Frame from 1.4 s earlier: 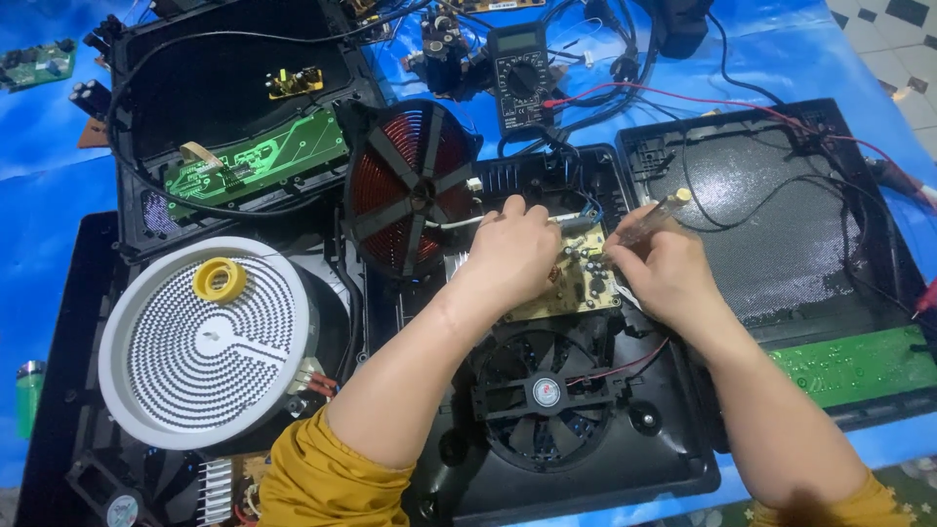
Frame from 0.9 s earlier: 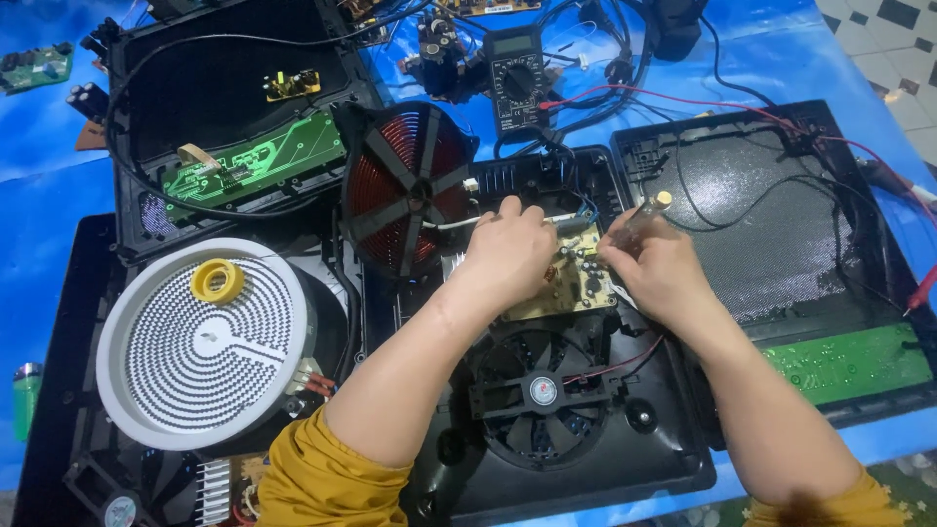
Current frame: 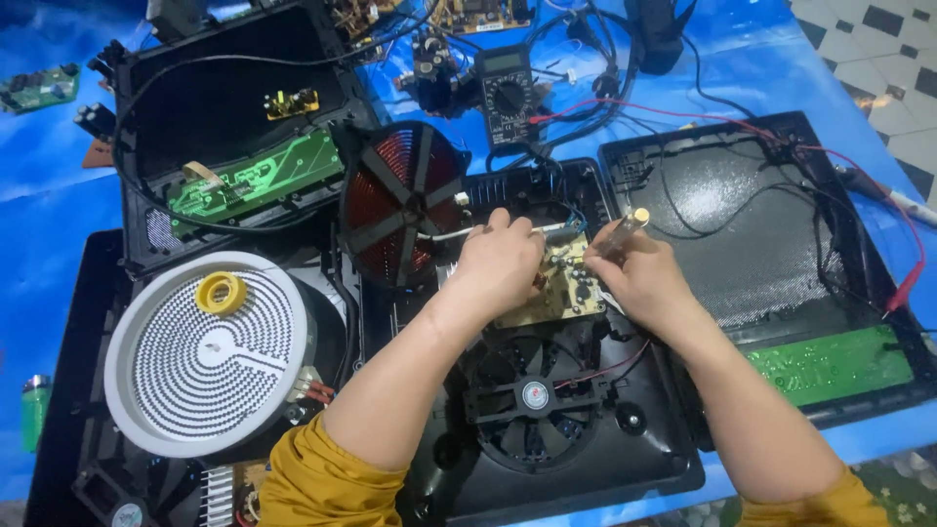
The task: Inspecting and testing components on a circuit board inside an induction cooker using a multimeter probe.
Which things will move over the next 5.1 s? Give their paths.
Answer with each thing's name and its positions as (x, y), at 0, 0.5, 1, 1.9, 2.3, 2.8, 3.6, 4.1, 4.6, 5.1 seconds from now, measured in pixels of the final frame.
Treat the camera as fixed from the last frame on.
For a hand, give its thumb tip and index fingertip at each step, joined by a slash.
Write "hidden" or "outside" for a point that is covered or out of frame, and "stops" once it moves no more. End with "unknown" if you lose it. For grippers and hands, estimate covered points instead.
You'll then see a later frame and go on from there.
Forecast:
clear-handled tester screwdriver with brass cap: (618, 236) (630, 229) (627, 228) (630, 228) (616, 238) (613, 236) (614, 224) (579, 234) stops
right hand: (589, 258)/(592, 246) (590, 251)/(593, 250) (594, 257)/(598, 255) (593, 254)/(599, 249) (589, 259)/(593, 252) (580, 253)/(589, 254) (585, 247)/(600, 251) (570, 254)/(584, 247) stops

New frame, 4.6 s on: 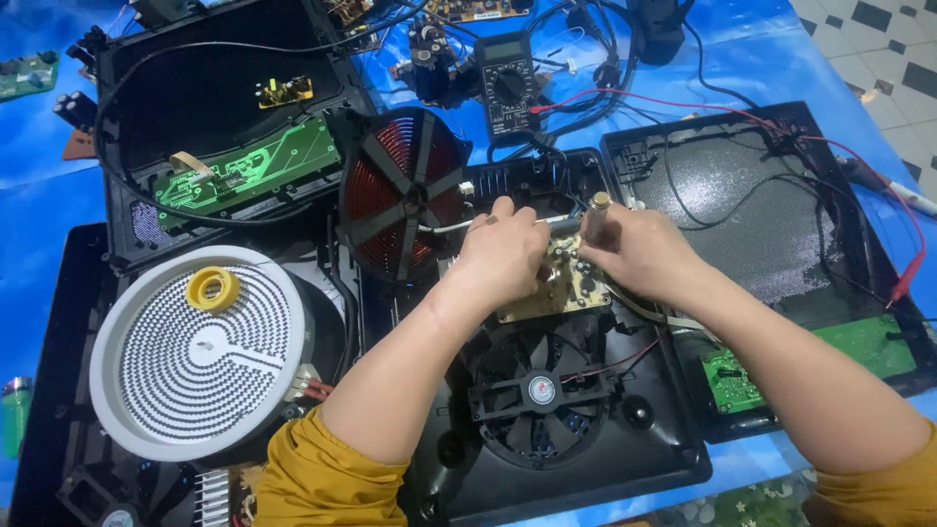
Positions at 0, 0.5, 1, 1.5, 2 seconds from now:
clear-handled tester screwdriver with brass cap: (594, 221) (589, 225) (609, 216) (619, 234) (620, 229)

